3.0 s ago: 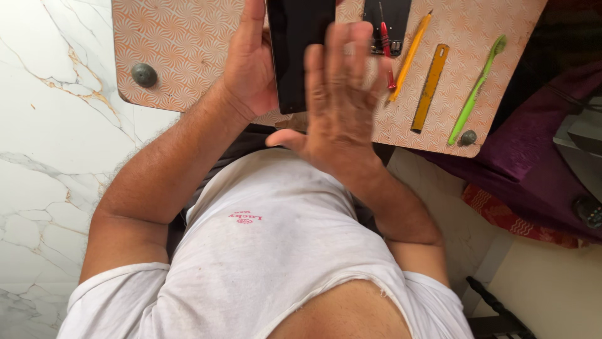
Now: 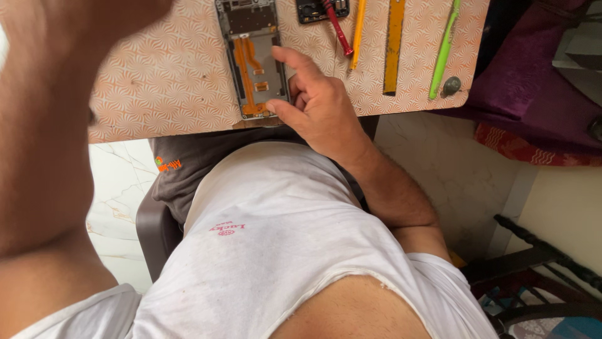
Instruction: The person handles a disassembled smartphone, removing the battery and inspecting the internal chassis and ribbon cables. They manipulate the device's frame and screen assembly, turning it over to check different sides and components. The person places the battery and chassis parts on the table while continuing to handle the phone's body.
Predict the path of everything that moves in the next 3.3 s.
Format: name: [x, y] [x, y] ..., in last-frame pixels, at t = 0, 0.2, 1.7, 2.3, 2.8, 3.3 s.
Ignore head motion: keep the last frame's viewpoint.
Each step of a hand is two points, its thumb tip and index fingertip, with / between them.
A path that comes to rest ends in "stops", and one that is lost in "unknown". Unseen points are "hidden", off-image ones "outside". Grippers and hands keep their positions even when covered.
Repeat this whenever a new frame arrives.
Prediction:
black phone screen assembly: [318, 8] [318, 8] outside [215, 39] [130, 87] [164, 78]
red precision screwdriver: [337, 26] [337, 26] outside [321, 8] [320, 21] hidden
right hand: [272, 105]/[276, 54] [268, 101]/[268, 54] [313, 10]/outside outside/[336, 13] [305, 33]/outside [249, 20]/[266, 3]

